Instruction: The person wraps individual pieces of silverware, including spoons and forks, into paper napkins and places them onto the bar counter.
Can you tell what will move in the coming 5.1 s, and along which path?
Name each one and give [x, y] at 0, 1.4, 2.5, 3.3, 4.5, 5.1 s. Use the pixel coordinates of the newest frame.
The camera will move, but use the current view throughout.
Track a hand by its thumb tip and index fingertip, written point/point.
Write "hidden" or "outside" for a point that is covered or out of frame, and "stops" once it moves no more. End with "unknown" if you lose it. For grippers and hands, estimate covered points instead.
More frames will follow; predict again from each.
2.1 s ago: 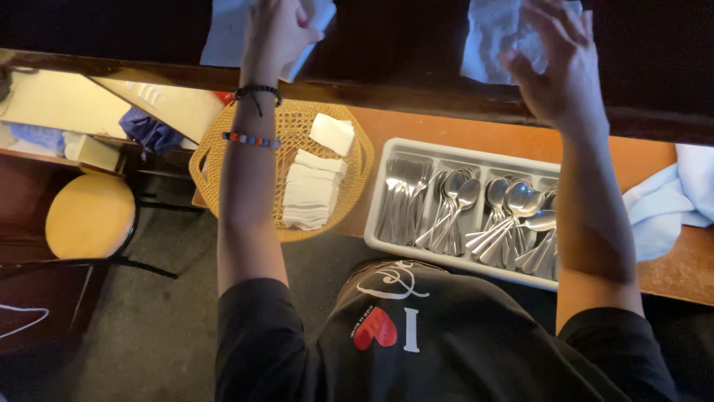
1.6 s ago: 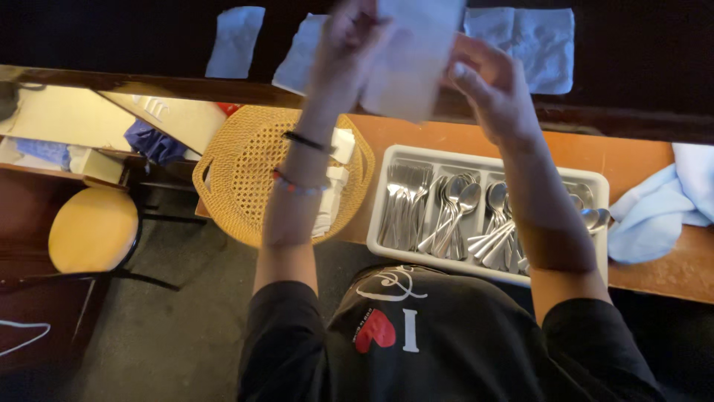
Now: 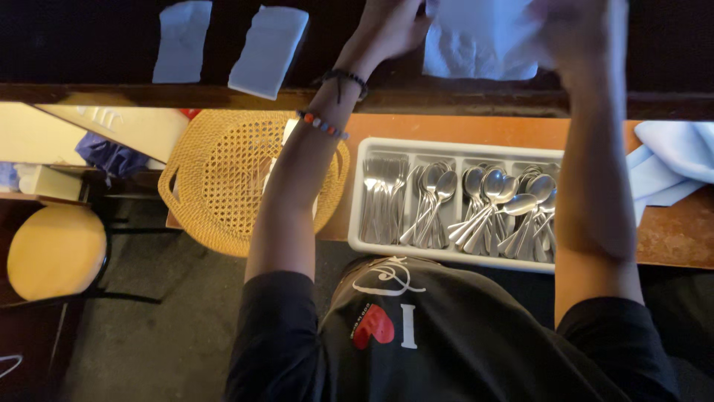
white paper napkin: [485, 25] [493, 25] [492, 29] [475, 43] stops
right hand: [529, 26]/[527, 20] [519, 25]/outside [503, 60]/[528, 10] [450, 142]/[465, 91] [434, 174]/[443, 126] [424, 182]/[427, 136]

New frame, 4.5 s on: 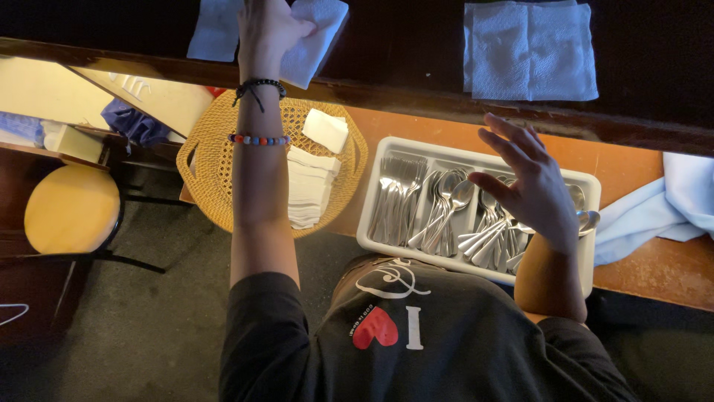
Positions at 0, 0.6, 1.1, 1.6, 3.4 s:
white paper napkin: [312, 36] [318, 35] [477, 54] [473, 59] [546, 7]
left hand: [311, 24]/outside [309, 26]/outside [464, 104]/[455, 72] [443, 123]/[461, 80] [479, 51]/[497, 46]
right hand: [466, 180]/[482, 134] [455, 187]/[464, 142] [457, 84]/[461, 81] [468, 96]/[464, 93] unknown

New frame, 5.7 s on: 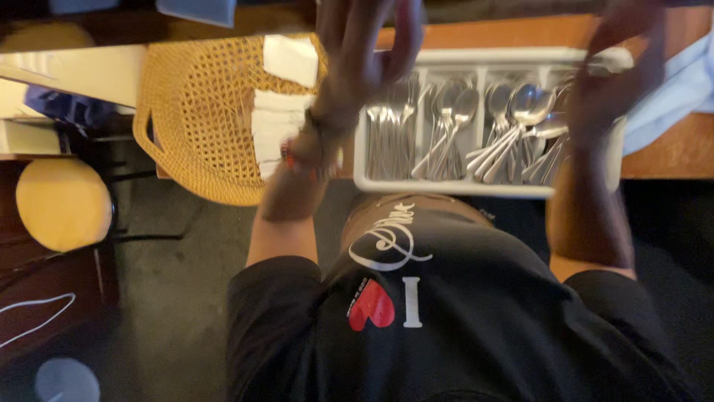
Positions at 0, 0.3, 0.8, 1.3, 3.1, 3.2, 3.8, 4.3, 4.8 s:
white paper napkin: hidden hidden hidden hidden hidden outside outside [427, 137] [407, 147]
metal spoon: hidden [460, 108] [463, 110] [427, 110] outside outside outside [427, 174] [410, 176]
metal fork: hidden [382, 107] [390, 111] [409, 117] outside outside hidden hidden hidden
left hand: [393, 43]/[389, 34] [402, 123]/[388, 125] [409, 127]/[405, 127] [431, 117]/[420, 100] unknown
right hand: [564, 47]/[567, 29] [444, 131]/[457, 137] [455, 122]/[459, 126] [437, 144]/[429, 133] outside outside outside [426, 169]/[427, 168] [413, 184]/[415, 177]

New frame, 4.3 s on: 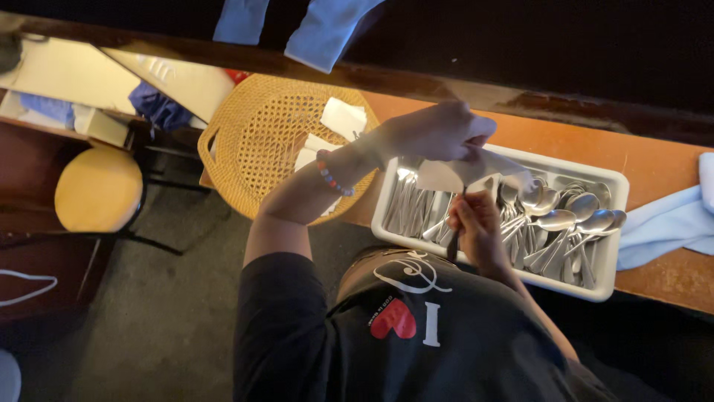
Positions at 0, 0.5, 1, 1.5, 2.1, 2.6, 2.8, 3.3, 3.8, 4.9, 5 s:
white paper napkin: [469, 172] [445, 182] [458, 201] [453, 190] [439, 195] [442, 193] [444, 192] [454, 203] [464, 205] [450, 205] [449, 205]
metal spoon: [461, 207] [441, 210] [443, 217] [445, 213] [445, 221] [449, 227] [451, 227] [449, 232] stops
left hand: [477, 156]/[475, 145] [448, 171]/[459, 165] [454, 181]/[460, 175] [452, 173]/[462, 165] [466, 178]/[470, 177] [468, 188]/[476, 154] [473, 185]/[482, 155] [464, 178]/[454, 171] [460, 201]/[462, 184] [462, 188]/[466, 182] [464, 188]/[466, 183]
right hand: [459, 205]/[460, 203] [442, 219]/[445, 213] [513, 198]/[488, 186] [484, 190]/[502, 175] [476, 186]/[476, 187] [457, 181]/[478, 181] [443, 206]/[465, 186] [465, 177]/[468, 174] [482, 178]/[472, 173] [467, 190]/[474, 183] [464, 196]/[471, 189]

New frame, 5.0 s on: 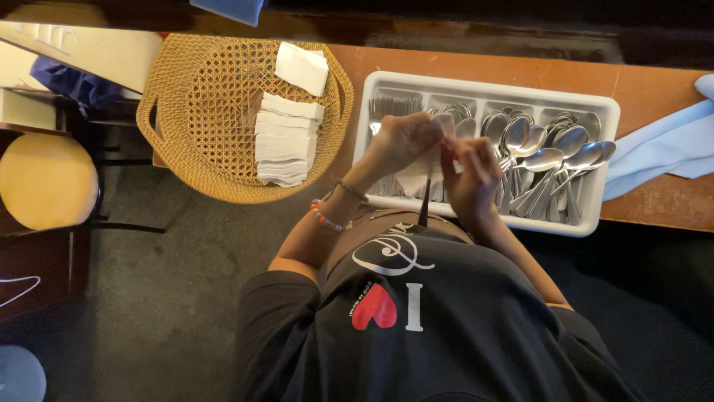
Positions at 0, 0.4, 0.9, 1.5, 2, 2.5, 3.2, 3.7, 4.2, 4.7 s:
white paper napkin: [426, 159] [428, 149] [423, 133] [412, 108] [394, 109] [409, 104] [388, 138] [363, 111] [353, 121] [327, 142]
metal spoon: [427, 190] [427, 188] [428, 170] [429, 144] [444, 135] [452, 142] [412, 160] [390, 160] [390, 167] [374, 181]
left hand: [440, 137]/[442, 131] [439, 144]/[438, 136] [416, 126]/[426, 105] [423, 104]/[425, 98] [405, 109]/[403, 94] [420, 106]/[429, 103] [415, 132]/[404, 132] [403, 121]/[389, 122] [391, 127]/[382, 123] [376, 143]/[361, 162]
right hand: [441, 145]/[448, 138] [439, 158]/[443, 145] [443, 134]/[449, 139] [418, 131]/[425, 129] [412, 156]/[410, 127] [428, 117]/[430, 120] [405, 165]/[409, 167] [396, 178]/[401, 182] [398, 183]/[401, 192] [397, 193]/[395, 211]

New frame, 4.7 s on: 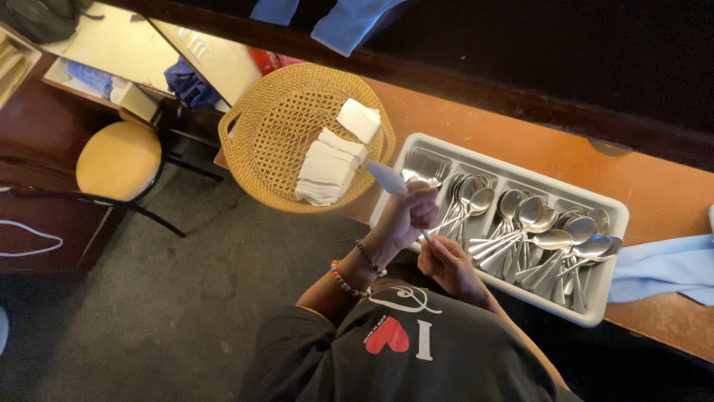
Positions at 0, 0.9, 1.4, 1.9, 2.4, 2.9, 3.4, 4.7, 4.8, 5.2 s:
white paper napkin: [388, 179] [398, 175] [409, 155] outside hidden hidden hidden hidden hidden hidden
white paper napkin: [368, 9] [368, 9] [368, 9] [368, 9] [368, 9] outside outside [632, 52] [639, 51] [653, 59]
metal spoon: [419, 223] [419, 224] [435, 195] [475, 53] hidden hidden hidden hidden hidden hidden
left hand: [433, 191]/[413, 203] [424, 216]/[403, 217] [453, 171]/[433, 168] [436, 96]/[434, 58] [407, 148]/[405, 134] outside outside [570, 18]/[562, 21] outside [444, 19]/[437, 11]
right hand: [435, 241]/[429, 256] [445, 243]/[436, 254] [436, 220]/[441, 215] [494, 98]/[500, 93] outside outside outside [650, 51]/[698, 10] [587, 78]/[621, 23] [537, 72]/[570, 16]

